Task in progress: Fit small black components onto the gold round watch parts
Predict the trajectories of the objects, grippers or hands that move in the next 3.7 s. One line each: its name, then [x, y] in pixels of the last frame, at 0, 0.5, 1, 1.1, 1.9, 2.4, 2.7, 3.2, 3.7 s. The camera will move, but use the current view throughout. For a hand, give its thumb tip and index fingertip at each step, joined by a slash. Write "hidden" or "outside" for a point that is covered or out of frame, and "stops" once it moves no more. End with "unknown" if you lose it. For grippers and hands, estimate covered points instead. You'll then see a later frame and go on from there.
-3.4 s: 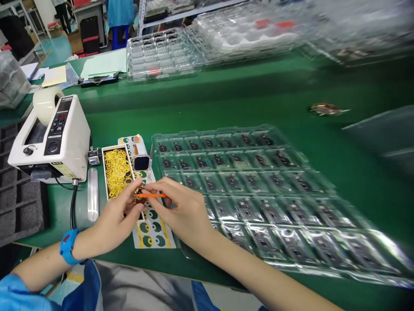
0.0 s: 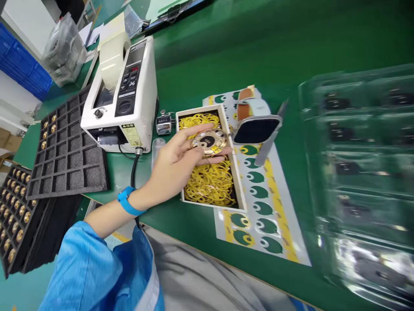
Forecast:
orange plastic stick: hidden hidden [368, 143] hidden outside [404, 169] [339, 175] [292, 173] [355, 216]
gold round watch part: [209, 143] [223, 148] [244, 155] [241, 155] [258, 162] [257, 163] [252, 162] [240, 170] [257, 172]
small black component: hidden hidden [259, 166] [249, 166] [264, 164] [256, 164] [251, 163] hidden hidden

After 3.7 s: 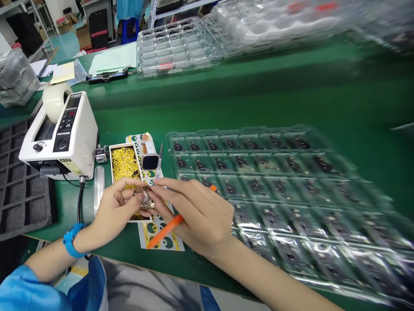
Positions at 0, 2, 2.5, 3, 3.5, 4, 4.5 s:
orange plastic stick: [178, 220] hidden [174, 197] [192, 191] [185, 189] [189, 204] [188, 203]
gold round watch part: [145, 197] [147, 204] [157, 197] [164, 174] [154, 193] [153, 208] [152, 208]
piece of clear tape: hidden hidden hidden [50, 178] [76, 179] [151, 212] hidden
left hand: [153, 193]/[145, 188] [164, 218]/[146, 205] [150, 197]/[163, 192] [42, 181]/[61, 183] [81, 183]/[82, 198] [153, 214]/[142, 229] [149, 211]/[144, 228]

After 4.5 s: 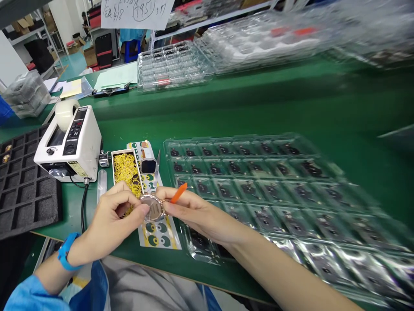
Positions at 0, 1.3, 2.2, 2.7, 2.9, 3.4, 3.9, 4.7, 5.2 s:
orange plastic stick: [177, 196] hidden hidden [187, 196] [184, 195] [174, 218] [175, 210] [209, 190] [165, 218]
gold round watch part: [151, 207] [287, 111] stops
gold round watch part: hidden hidden [36, 177] [131, 173] [132, 175] [134, 179] [139, 183] [136, 188] [133, 189]
left hand: [145, 204]/[141, 219] [56, 190]/[60, 181] [25, 172]/[36, 166] [132, 176]/[131, 161] [134, 179]/[134, 164] [134, 181]/[137, 165] [139, 186]/[142, 170] [141, 191]/[143, 178] [140, 189]/[139, 183]

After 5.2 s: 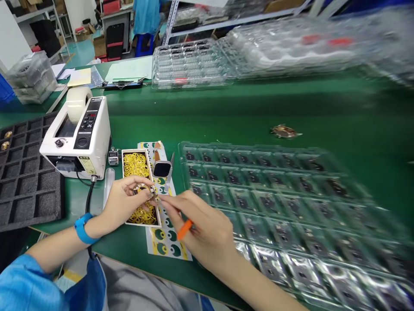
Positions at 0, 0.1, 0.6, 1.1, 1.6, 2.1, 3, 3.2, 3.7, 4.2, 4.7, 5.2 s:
orange plastic stick: [185, 229] [178, 226] [177, 204] [203, 196] [244, 229] [241, 261] [187, 199] [200, 188] [199, 186] [194, 190] [179, 192] [174, 192]
gold round watch part: [146, 193] [148, 193] [154, 195] [142, 180] [126, 165] [137, 173] [148, 187] [154, 184] [161, 189] [161, 190] [156, 190] [154, 189]
small black component: hidden hidden hidden hidden hidden [208, 243] [163, 193] [169, 185] [163, 190] [161, 191] [157, 191] hidden
left hand: [155, 193]/[154, 186] [157, 196]/[157, 184] [155, 206]/[165, 181] [142, 187]/[147, 168] [133, 169]/[129, 152] [144, 177]/[143, 158] [159, 196]/[160, 201] [160, 194]/[165, 192] [159, 197]/[171, 177] [161, 198]/[171, 182] [165, 197]/[163, 184] [158, 194]/[161, 193]
right hand: [168, 201]/[158, 201] [163, 199]/[157, 200] [166, 193]/[160, 199] [165, 200]/[169, 208] [224, 222]/[213, 222] [222, 245]/[211, 252] [162, 191]/[162, 204] [176, 184]/[175, 197] [170, 187]/[172, 196] [170, 187]/[170, 196] [164, 190]/[165, 199] [166, 188]/[167, 197]

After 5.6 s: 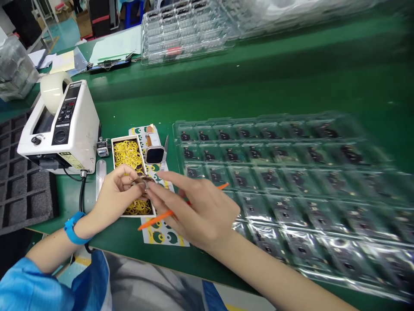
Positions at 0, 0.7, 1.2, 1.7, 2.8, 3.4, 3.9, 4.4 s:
orange plastic stick: [181, 208] [174, 201] [171, 197] [177, 211] [182, 186] [180, 184] [185, 188] hidden
gold round watch part: [142, 183] [144, 187] [145, 182] [141, 191] [138, 185] [138, 181] [146, 179] hidden
left hand: [153, 186]/[138, 182] [153, 190]/[153, 178] [150, 186]/[146, 178] [148, 194]/[142, 192] [152, 187]/[140, 193] [143, 182]/[140, 192] [95, 188]/[98, 174] [45, 170]/[53, 182]
right hand: [154, 188]/[148, 189] [155, 186]/[145, 188] [151, 185]/[150, 185] [156, 191]/[149, 196] [147, 183]/[164, 204] [145, 177]/[158, 200] [150, 185]/[158, 198] unknown

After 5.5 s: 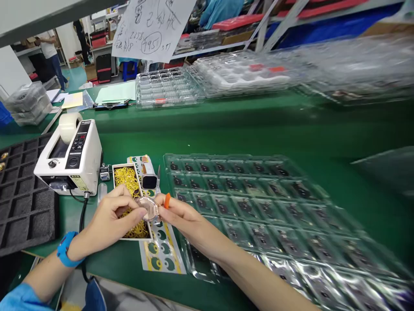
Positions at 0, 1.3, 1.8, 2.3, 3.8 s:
orange plastic stick: [167, 201] [169, 203] hidden hidden [181, 240]
gold round watch part: [147, 208] [147, 209] hidden hidden [193, 142]
gold round watch part: hidden hidden hidden outside [136, 193]
left hand: [146, 209]/[140, 221] [129, 194]/[130, 202] [144, 255]/[147, 210] [1, 167]/outside [135, 195]/[141, 180]

